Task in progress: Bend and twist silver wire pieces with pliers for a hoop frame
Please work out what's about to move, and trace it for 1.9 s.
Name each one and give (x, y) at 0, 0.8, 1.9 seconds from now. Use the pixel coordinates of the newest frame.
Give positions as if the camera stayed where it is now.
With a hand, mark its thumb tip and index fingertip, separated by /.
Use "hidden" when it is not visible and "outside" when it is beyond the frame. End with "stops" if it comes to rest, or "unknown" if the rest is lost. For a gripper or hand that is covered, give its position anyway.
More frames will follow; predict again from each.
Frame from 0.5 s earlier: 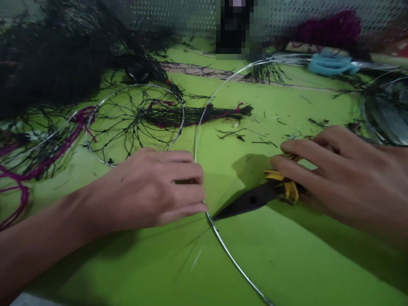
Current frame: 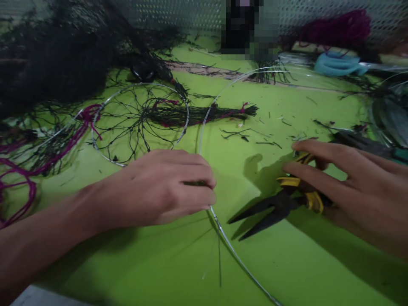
large silver wire hoop: (201, 143) (201, 144) (205, 164)
yellow and black needle-nose pliers: (290, 198) (281, 195) (281, 193)
left hand: (211, 197)/(205, 200) (214, 196)/(210, 198) (230, 231)/(231, 226)
right hand: (327, 187)/(287, 168) (328, 182)/(286, 161) (318, 175)/(281, 165)

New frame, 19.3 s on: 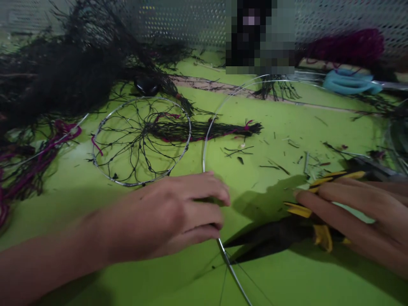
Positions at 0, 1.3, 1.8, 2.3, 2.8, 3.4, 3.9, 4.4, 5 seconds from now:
large silver wire hoop: (204, 162) (206, 165) (235, 281) hidden hidden hidden hidden hidden hidden
yellow and black needle-nose pliers: (300, 225) (306, 239) (340, 214) hidden hidden hidden hidden hidden hidden
left hand: (223, 230)/(217, 232) (225, 233)/(219, 229) (232, 270)/(228, 264) unknown
right hand: (348, 214)/(297, 203) (346, 209)/(294, 205) (363, 226)/(322, 188) unknown

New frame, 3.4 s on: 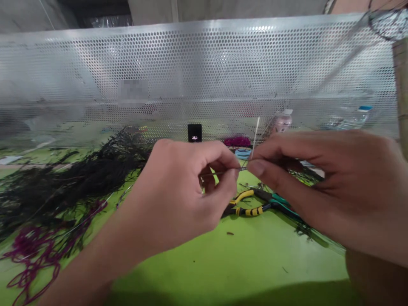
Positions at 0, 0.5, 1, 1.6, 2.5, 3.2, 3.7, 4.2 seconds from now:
large silver wire hoop: (243, 167) (239, 160) (240, 154) (239, 159) (238, 154) (232, 184) (233, 183) (244, 178)
left hand: (235, 174)/(239, 185) (230, 161)/(224, 185) (232, 159)/(236, 174) (245, 169)/(243, 167) (232, 144)/(242, 158) (250, 177)/(235, 200) (242, 203)/(234, 197) (244, 185)/(245, 190)
right hand: (255, 165)/(252, 178) (244, 156)/(243, 174) (245, 153)/(242, 168) (249, 154)/(249, 168) (254, 147)/(250, 160) (252, 175)/(247, 186) (249, 184)/(249, 193) (261, 172)/(254, 186)

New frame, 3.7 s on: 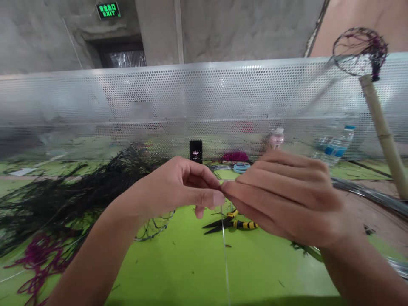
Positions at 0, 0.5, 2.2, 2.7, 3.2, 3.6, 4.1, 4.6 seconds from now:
large silver wire hoop: (223, 191) (229, 186) (233, 170) (238, 183) (230, 176) (226, 178) (230, 186) (231, 173)
left hand: (229, 205)/(225, 202) (229, 191)/(230, 196) (183, 175)/(193, 178) unknown
right hand: (235, 192)/(234, 199) (239, 183)/(236, 192) (269, 177)/(270, 179) (274, 179)/(276, 190) (249, 188)/(245, 200) (244, 181)/(235, 189) (242, 185)/(237, 199) (238, 180)/(232, 183)

